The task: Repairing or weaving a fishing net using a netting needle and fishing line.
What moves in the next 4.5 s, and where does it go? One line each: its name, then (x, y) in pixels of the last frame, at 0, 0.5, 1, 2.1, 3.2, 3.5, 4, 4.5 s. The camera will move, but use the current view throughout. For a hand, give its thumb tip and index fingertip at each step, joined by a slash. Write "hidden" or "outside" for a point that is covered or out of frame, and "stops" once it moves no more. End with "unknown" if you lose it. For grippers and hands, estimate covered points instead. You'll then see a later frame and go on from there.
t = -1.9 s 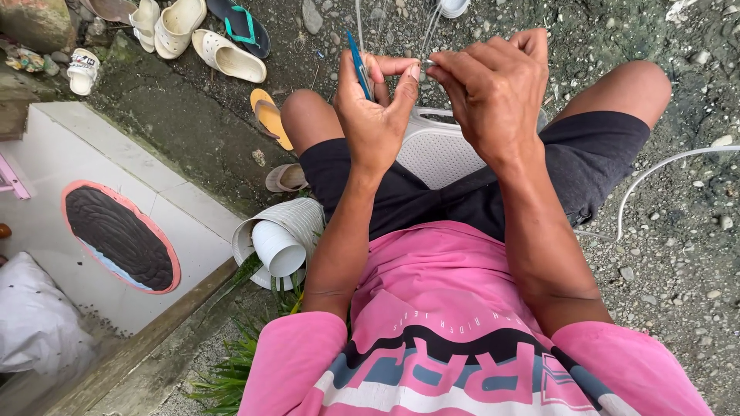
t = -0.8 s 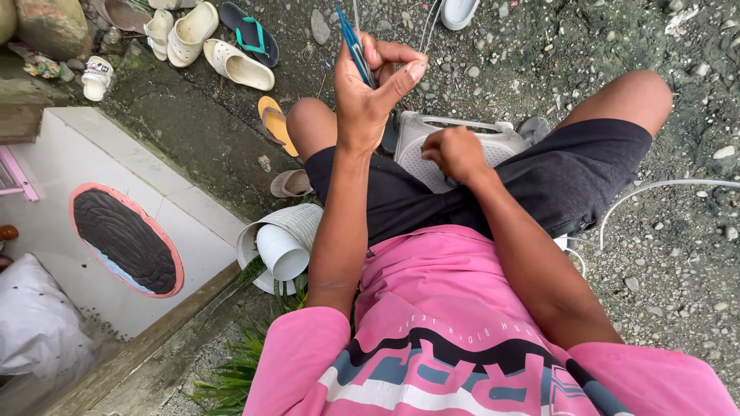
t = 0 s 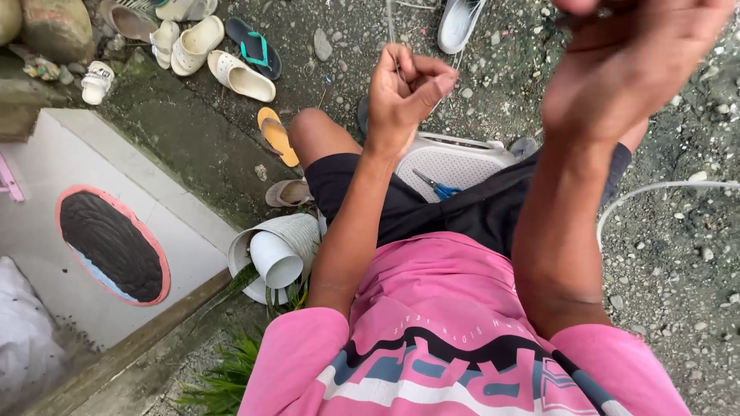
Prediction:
blue netting needle: (454, 47) (540, 26) (561, 68) (559, 69) (574, 58) (533, 64) (498, 78) (502, 79)
clear fishing net with edge line: (456, 67) (440, 86) (468, 112) (444, 98) (470, 107) (472, 135) (440, 136) (438, 131)
left hand: (447, 83)/(410, 74) (377, 30)/(397, 51) (458, 55)/(425, 71) (390, 62)/(393, 56) (411, 73)/(407, 68) (427, 85)/(420, 83) (412, 107)/(402, 107) (399, 102)/(393, 98)
right hand: outside (514, 8)/(502, 13) (536, 49)/(523, 44) (533, 49)/(534, 47) (537, 50)/(547, 44) (483, 76)/(524, 62) (448, 97)/(484, 76) (445, 84)/(484, 65)

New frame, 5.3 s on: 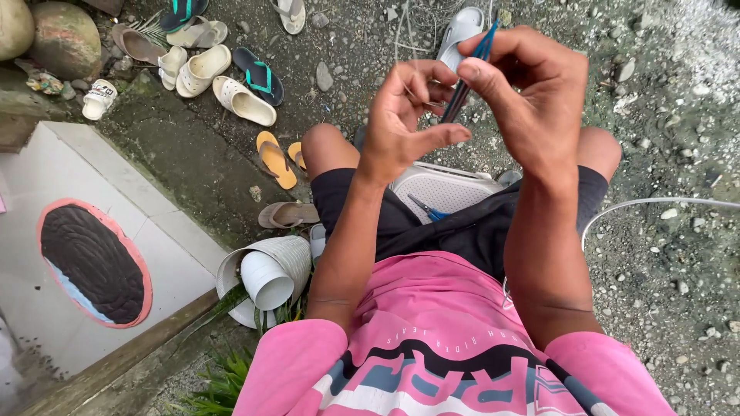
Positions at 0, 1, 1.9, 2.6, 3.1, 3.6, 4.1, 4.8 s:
blue netting needle: (471, 72) (538, 31) (458, 91) (515, 107) (484, 101) (510, 140) (511, 153) (519, 112)
clear fishing net with edge line: (410, 40) (429, 89) (434, 78) (422, 94) (446, 82) (475, 102) (478, 106) (476, 99)
left hand: (463, 130)/(421, 101) (401, 88)/(376, 92) (422, 97)/(394, 89) (401, 98)/(379, 102) (424, 93)/(419, 76) (462, 120)/(466, 95) (455, 122)/(467, 104) (457, 112)/(465, 109)
right hand: (461, 61)/(469, 54) (528, 39)/(500, 30) (428, 95)/(439, 90) (457, 92)/(464, 87) (459, 79)/(461, 82) (490, 106)/(495, 107) (489, 113)/(496, 116) (490, 121)/(506, 98)

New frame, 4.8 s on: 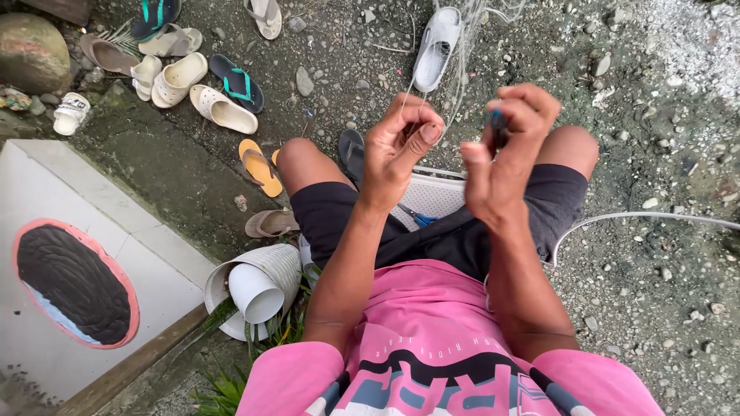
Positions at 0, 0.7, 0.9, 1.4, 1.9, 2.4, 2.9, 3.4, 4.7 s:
blue netting needle: (497, 127) (469, 129) (483, 129) (428, 102) (441, 170) (470, 294) (453, 222) (500, 133) (392, 295)
clear fishing net with edge line: (453, 113) (440, 107) (436, 108) (473, 19) (451, 93) (441, 100) (442, 118) (445, 105) (436, 134)
left hand: (435, 126)/(443, 123) (425, 140)/(428, 137) (423, 139)/(425, 136) (438, 111)/(442, 111) (434, 119)/(440, 120) (433, 130)/(439, 129) (424, 138)/(429, 144) (434, 145)/(423, 145) (413, 119)/(423, 139)
right hand: (468, 137)/(483, 112) (458, 117)/(467, 118) (474, 113)/(479, 119) (423, 109)/(431, 92) (431, 162)/(472, 120) (429, 270)/(430, 244) (429, 198)/(417, 186) (473, 145)/(443, 137) (386, 279)/(384, 272)

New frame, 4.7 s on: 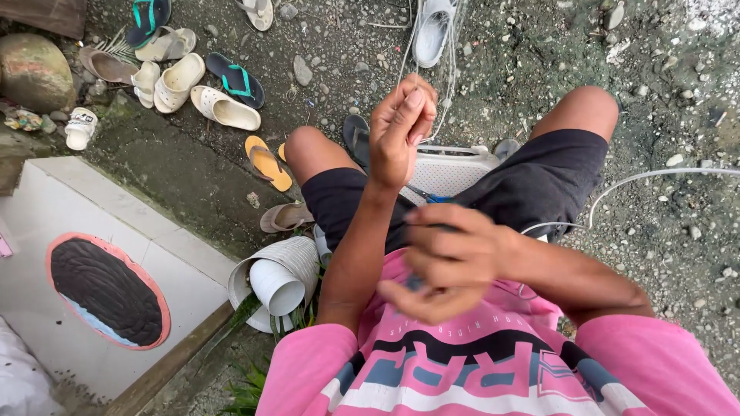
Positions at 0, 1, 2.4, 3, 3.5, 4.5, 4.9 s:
blue netting needle: (414, 281) (518, 108) (472, 118) (436, 256) (490, 227) (640, 145) (532, 142)
clear fishing net with edge line: (445, 110) (419, 63) (446, 117) (451, 113) (451, 117) stops
left hand: (420, 96)/(432, 116) (384, 58)/(384, 48) (441, 110)/(439, 103) (421, 111)/(414, 105) (420, 111)/(404, 114) (434, 121)/(410, 112) (427, 118)/(406, 116)
right hand: (406, 265)/(403, 259) (476, 104)/(469, 99) (478, 112)/(473, 112) (416, 261)/(413, 270) (449, 257)/(434, 235) (632, 138)/(563, 146) (493, 141)/(488, 139)

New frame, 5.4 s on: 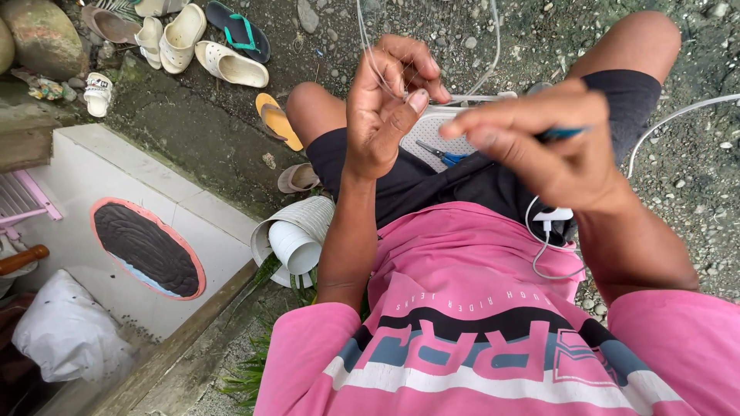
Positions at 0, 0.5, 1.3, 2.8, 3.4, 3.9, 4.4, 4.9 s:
blue netting needle: (561, 134) (507, 190) (430, 268) (306, 18) (301, 34) (327, 46) (329, 52) (320, 46)
small blue-handled scissors: (443, 156) (443, 156) (443, 156) hidden (459, 114) (458, 125) (454, 117) (497, 55)
clear fishing net with edge line: (465, 97) (427, 96) (454, 86) (403, 59) (392, 65) (400, 76) (396, 73) (406, 68)
left hand: (421, 93)/(398, 95) (405, 85)/(391, 88) (414, 83)/(398, 72) (333, 46)/(364, 34) (334, 62)/(360, 64) (360, 76)/(390, 66) (359, 74)/(390, 64) (342, 59)/(374, 50)
right hand: (473, 128)/(453, 121) (449, 108)/(431, 89) (412, 263)/(408, 256) (432, 159)/(437, 133) (433, 94)/(424, 90) (421, 82)/(418, 86) (417, 72)/(414, 84) (437, 47)/(453, 44)

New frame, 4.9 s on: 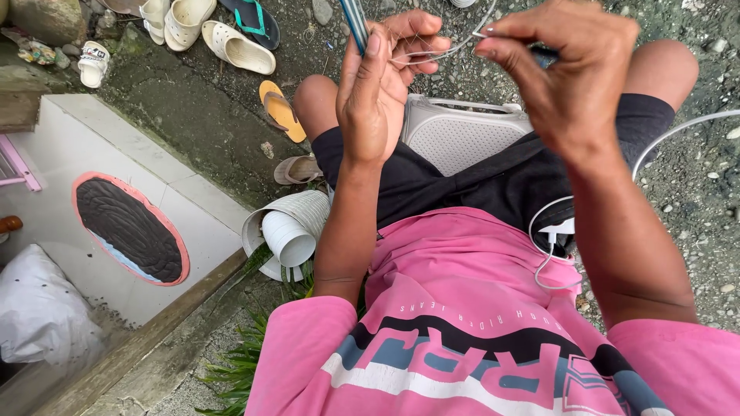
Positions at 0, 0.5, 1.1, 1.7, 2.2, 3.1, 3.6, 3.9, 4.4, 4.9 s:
blue netting needle: (355, 23) (354, 19) (354, 21) (342, 14) (333, 12) (347, 11) (328, 10) outside outside outside
small blue-handled scissors: (532, 51) (477, 31) (498, 29) (521, 27) (537, 48) (477, 35) (544, 5) (481, 58) (479, 105) (476, 161)
clear fishing net with edge line: (439, 55) (441, 59) (441, 61) (443, 53) (452, 53) (442, 59) (435, 42) (417, 24) (387, 7) (401, 1)
left hand: (376, 39)/(409, 33) (373, 29)/(419, 30) (372, 26)/(427, 30) (381, 33)/(408, 47) (389, 39)/(406, 51) (388, 30)/(407, 44) (365, 21)/(386, 32) outside/(354, 16) outside/(317, 2) outside
right hand: (471, 38)/(487, 37) (475, 21)/(491, 19) unknown

